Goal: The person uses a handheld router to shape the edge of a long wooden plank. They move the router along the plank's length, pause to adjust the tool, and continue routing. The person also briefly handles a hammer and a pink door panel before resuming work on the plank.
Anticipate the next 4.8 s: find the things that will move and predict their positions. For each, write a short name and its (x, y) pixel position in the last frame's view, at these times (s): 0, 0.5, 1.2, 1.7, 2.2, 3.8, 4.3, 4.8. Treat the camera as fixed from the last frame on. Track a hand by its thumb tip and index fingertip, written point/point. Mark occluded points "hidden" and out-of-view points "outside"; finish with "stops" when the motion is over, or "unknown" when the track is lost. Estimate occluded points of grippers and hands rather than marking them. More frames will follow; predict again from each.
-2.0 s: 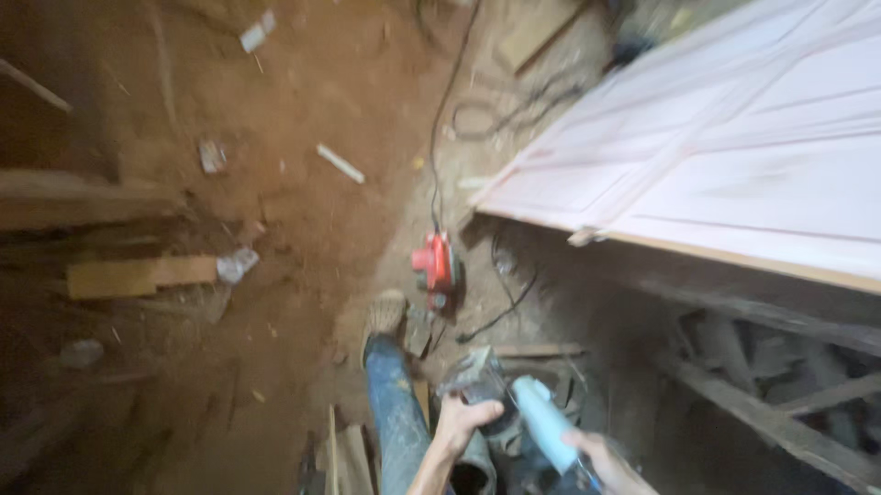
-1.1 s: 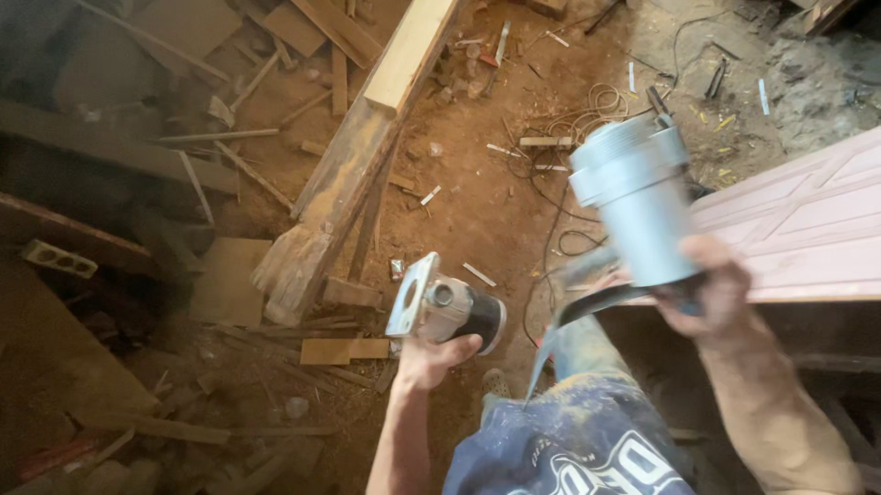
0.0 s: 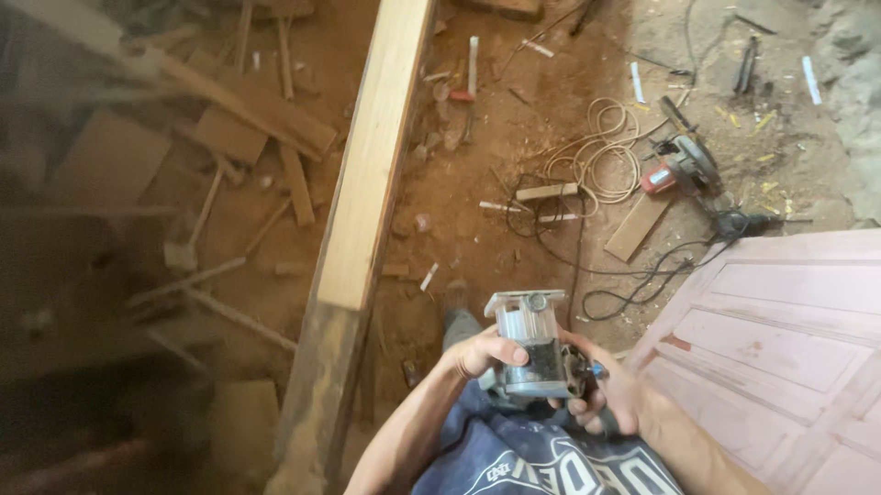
silver router motor with power cord: (567, 374) (462, 256) (527, 282) (521, 298) (516, 287) (539, 296) (474, 240) (514, 254)
clear router base with square plate: (529, 340) (451, 191) (564, 163) (594, 226) (569, 240) (601, 267) (527, 204) (551, 239)
left hand: (519, 358)/(554, 335) (439, 191)/(479, 201) (573, 188)/(585, 179) (591, 265)/(595, 228) (560, 273)/(556, 254) (562, 293)/(581, 284) (500, 240)/(529, 217) (515, 273)/(542, 247)
right hand: (572, 331)/(556, 376) (469, 260)/(478, 273) (501, 281)/(534, 275) (497, 302)/(535, 302) (489, 289)/(529, 298) unknown

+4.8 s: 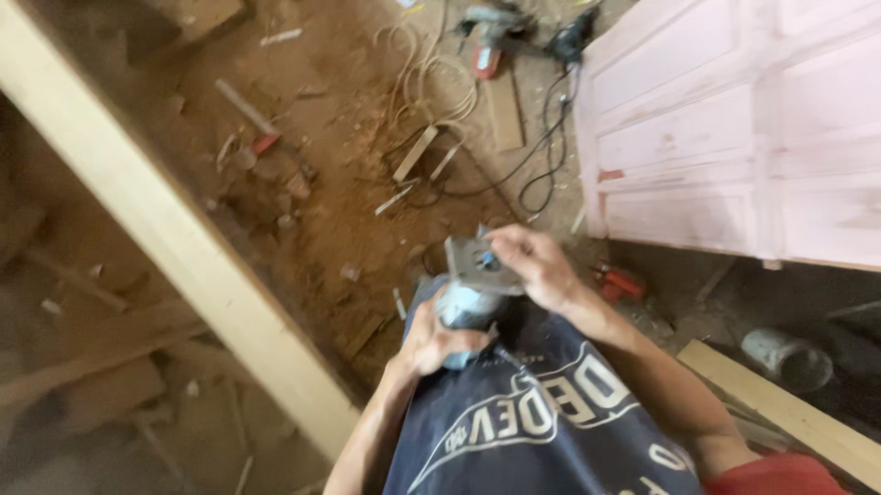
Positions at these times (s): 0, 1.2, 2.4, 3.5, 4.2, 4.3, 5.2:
silver router motor with power cord: (465, 323) (269, 218) outside outside outside outside outside
clear router base with square plate: (479, 279) (238, 158) outside outside outside outside outside
left hand: (483, 343)/(477, 286) (229, 200)/(285, 166) outside outside outside outside outside
right hand: (499, 244)/(484, 239) (253, 143)/(250, 157) outside/(433, 1) outside outside outside outside

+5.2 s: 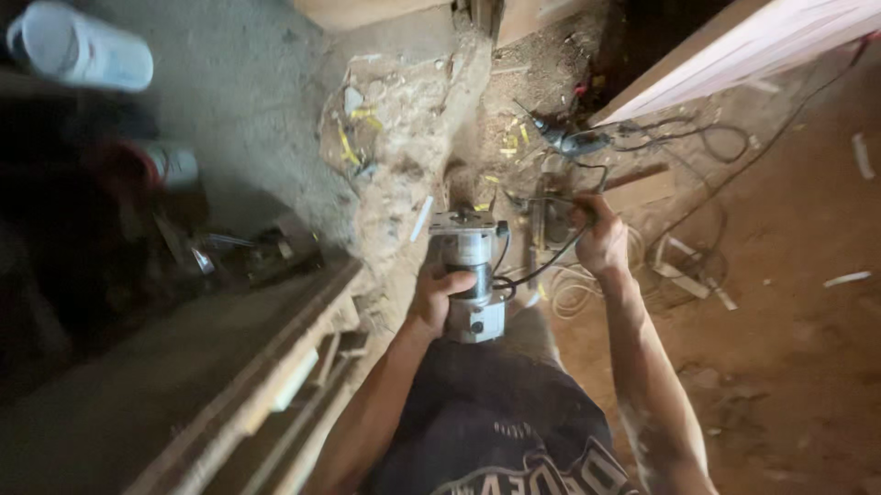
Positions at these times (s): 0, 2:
right hand: (581, 213)/(579, 201) (625, 223)/(640, 211)

